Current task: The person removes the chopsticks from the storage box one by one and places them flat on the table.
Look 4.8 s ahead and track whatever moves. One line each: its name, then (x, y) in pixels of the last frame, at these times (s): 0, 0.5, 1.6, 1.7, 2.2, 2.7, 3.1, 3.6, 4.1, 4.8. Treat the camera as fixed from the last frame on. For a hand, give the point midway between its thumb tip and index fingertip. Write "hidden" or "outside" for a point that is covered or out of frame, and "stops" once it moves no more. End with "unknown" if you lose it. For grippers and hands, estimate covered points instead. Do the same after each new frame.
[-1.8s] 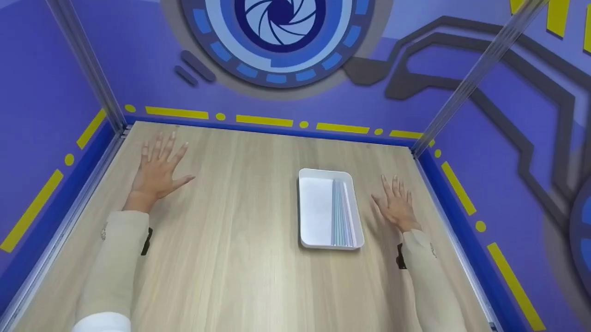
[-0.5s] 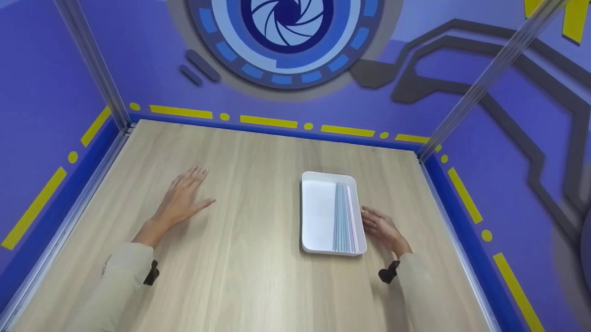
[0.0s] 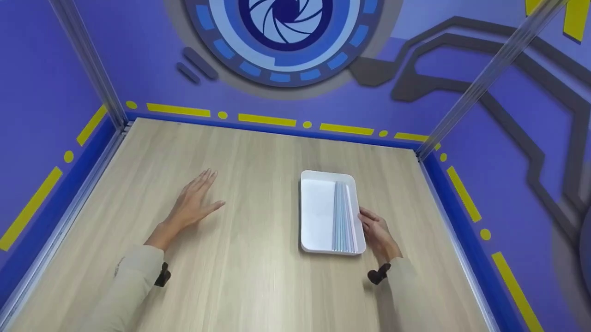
left hand: (223, 191) (233, 192) (301, 189) (307, 191) (328, 196) (337, 206) (339, 212) (336, 211) (335, 213) (337, 205)

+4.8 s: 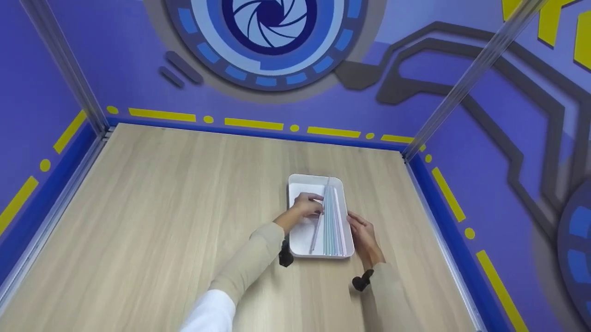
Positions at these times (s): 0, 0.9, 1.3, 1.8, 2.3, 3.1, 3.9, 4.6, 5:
pink chopstick: (321, 215) (313, 208) (298, 207) (279, 216) (273, 219) stops
left hand: (326, 209) (317, 203) (303, 203) (282, 206) (278, 210) (282, 213) (285, 205) (315, 195) (323, 207)

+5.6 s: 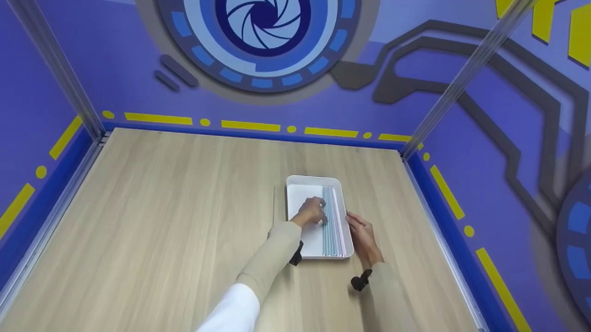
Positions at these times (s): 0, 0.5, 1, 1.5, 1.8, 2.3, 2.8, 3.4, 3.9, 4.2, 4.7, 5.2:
light blue chopstick: (323, 220) (323, 221) (316, 220) (315, 221) (314, 219) (313, 213) (305, 208) (283, 210) (266, 216) (263, 221) stops
left hand: (328, 216) (326, 218) (323, 214) (321, 215) (319, 214) (318, 208) (310, 202) (286, 204) (269, 210) (266, 214) stops

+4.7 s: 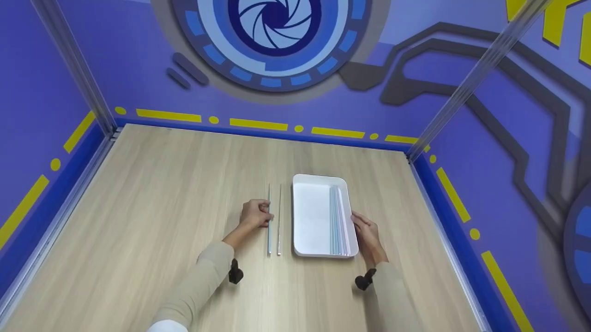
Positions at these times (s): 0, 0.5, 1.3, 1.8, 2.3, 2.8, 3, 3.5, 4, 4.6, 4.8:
light green chopstick: hidden hidden hidden hidden (330, 219) (331, 220) (331, 220) (318, 221) (320, 220) (322, 220) (326, 217)
left hand: (275, 212) (276, 213) (290, 201) (315, 197) (326, 205) (333, 220) (332, 222) (326, 219) (326, 218) (332, 213) (333, 213)

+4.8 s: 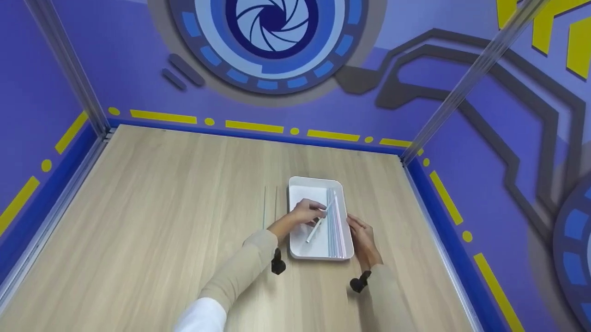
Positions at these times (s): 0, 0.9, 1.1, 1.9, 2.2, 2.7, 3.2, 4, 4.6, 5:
light green chopstick: (321, 219) (306, 214) (297, 213) (271, 209) (260, 212) (255, 219) (252, 222) stops
left hand: (329, 216) (313, 214) (305, 210) (276, 207) (265, 210) (260, 216) (258, 218) (269, 206) (322, 208) (329, 224)

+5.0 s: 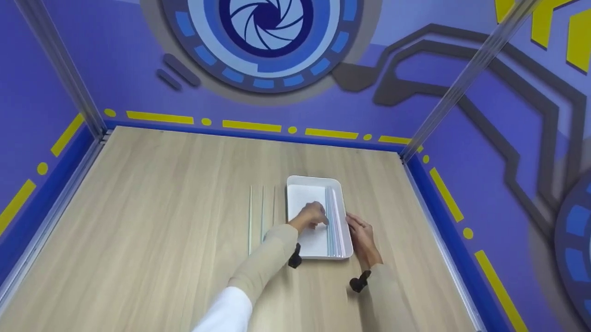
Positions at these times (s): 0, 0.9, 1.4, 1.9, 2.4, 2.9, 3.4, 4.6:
light green chopstick: (327, 221) (323, 222) (316, 221) (317, 220) (316, 214) (297, 210) (272, 207) (238, 219)
left hand: (328, 223) (329, 222) (322, 219) (324, 216) (320, 214) (302, 207) (276, 203) (244, 215)

